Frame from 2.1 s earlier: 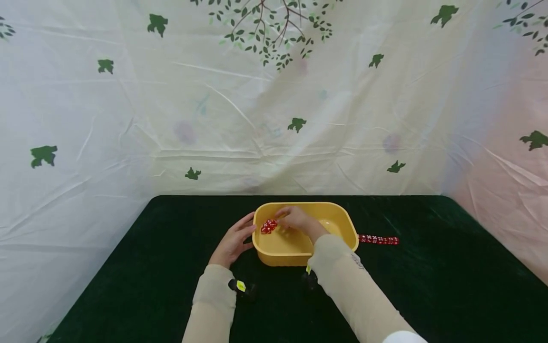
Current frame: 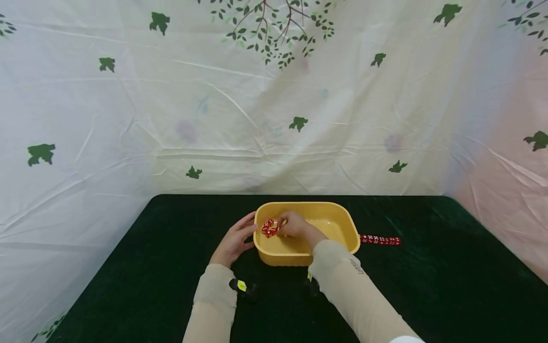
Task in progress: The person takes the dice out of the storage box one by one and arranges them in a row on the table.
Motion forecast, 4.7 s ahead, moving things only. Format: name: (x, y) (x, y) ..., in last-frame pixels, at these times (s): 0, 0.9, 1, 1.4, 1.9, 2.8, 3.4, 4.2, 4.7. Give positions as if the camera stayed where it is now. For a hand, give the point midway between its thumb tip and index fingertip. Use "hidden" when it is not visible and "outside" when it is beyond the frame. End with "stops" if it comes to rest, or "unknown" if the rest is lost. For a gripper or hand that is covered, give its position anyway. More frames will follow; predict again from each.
red die with white dots: (280, 222) (297, 203) (301, 201) (317, 194) (346, 194) (387, 213) (403, 233) (403, 241) (403, 241)
right hand: (278, 231) (295, 209) (299, 207) (316, 200) (344, 197) (386, 215) (403, 234) (402, 241) (403, 239)

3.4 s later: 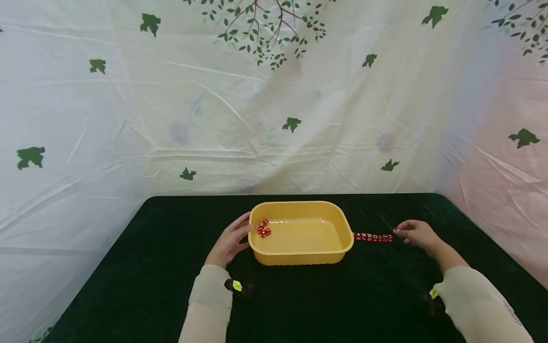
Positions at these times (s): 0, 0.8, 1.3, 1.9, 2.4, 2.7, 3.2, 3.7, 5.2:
right hand: (396, 232) (396, 238) (396, 236) (391, 212) (364, 196) (341, 191) (307, 196) (278, 211) (267, 230)

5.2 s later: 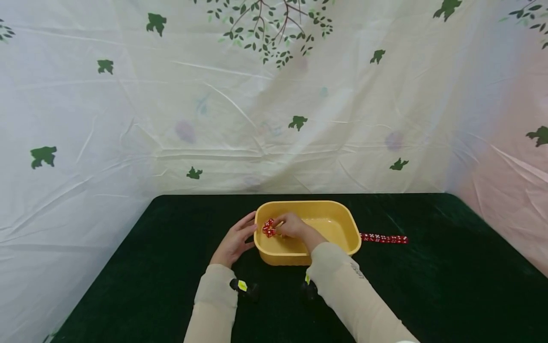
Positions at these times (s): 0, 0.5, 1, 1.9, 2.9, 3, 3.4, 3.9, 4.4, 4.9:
red die with white dots: (273, 231) (273, 231) (274, 230) (290, 213) (352, 191) (359, 192) (384, 201) (405, 220) (410, 234) (409, 239)
right hand: (274, 230) (273, 232) (274, 231) (290, 214) (352, 192) (360, 192) (385, 200) (406, 219) (412, 234) (410, 240)

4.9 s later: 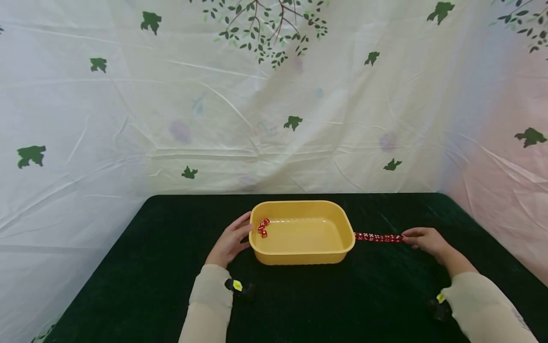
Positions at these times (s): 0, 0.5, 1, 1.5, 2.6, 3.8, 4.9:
right hand: (403, 238) (402, 237) (404, 234) (398, 209) (328, 188) (269, 218) (265, 233)

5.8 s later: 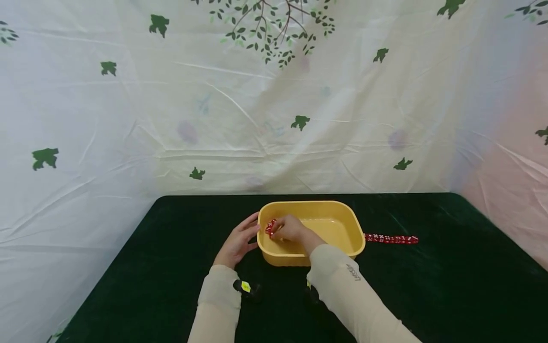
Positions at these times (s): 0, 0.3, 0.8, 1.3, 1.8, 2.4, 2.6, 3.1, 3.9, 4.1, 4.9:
red die with white dots: (272, 233) (272, 233) (277, 229) (289, 216) (310, 203) (357, 198) (370, 200) (405, 209) (422, 231) (421, 234) (420, 235)
right hand: (272, 235) (272, 236) (277, 230) (290, 217) (312, 205) (358, 198) (370, 199) (406, 208) (424, 231) (424, 234) (420, 236)

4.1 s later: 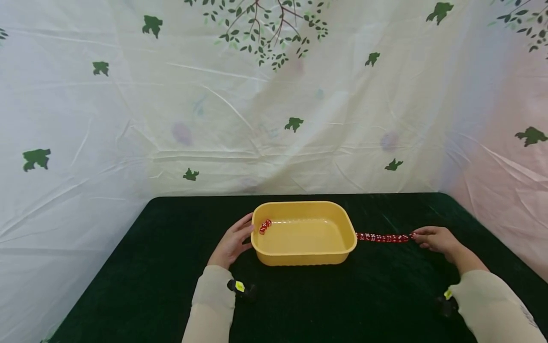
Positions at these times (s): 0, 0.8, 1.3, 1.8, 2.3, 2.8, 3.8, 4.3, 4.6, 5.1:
right hand: (414, 236) (411, 237) (410, 236) (410, 225) (400, 208) (372, 193) (301, 196) (274, 209) (266, 217) (261, 226)

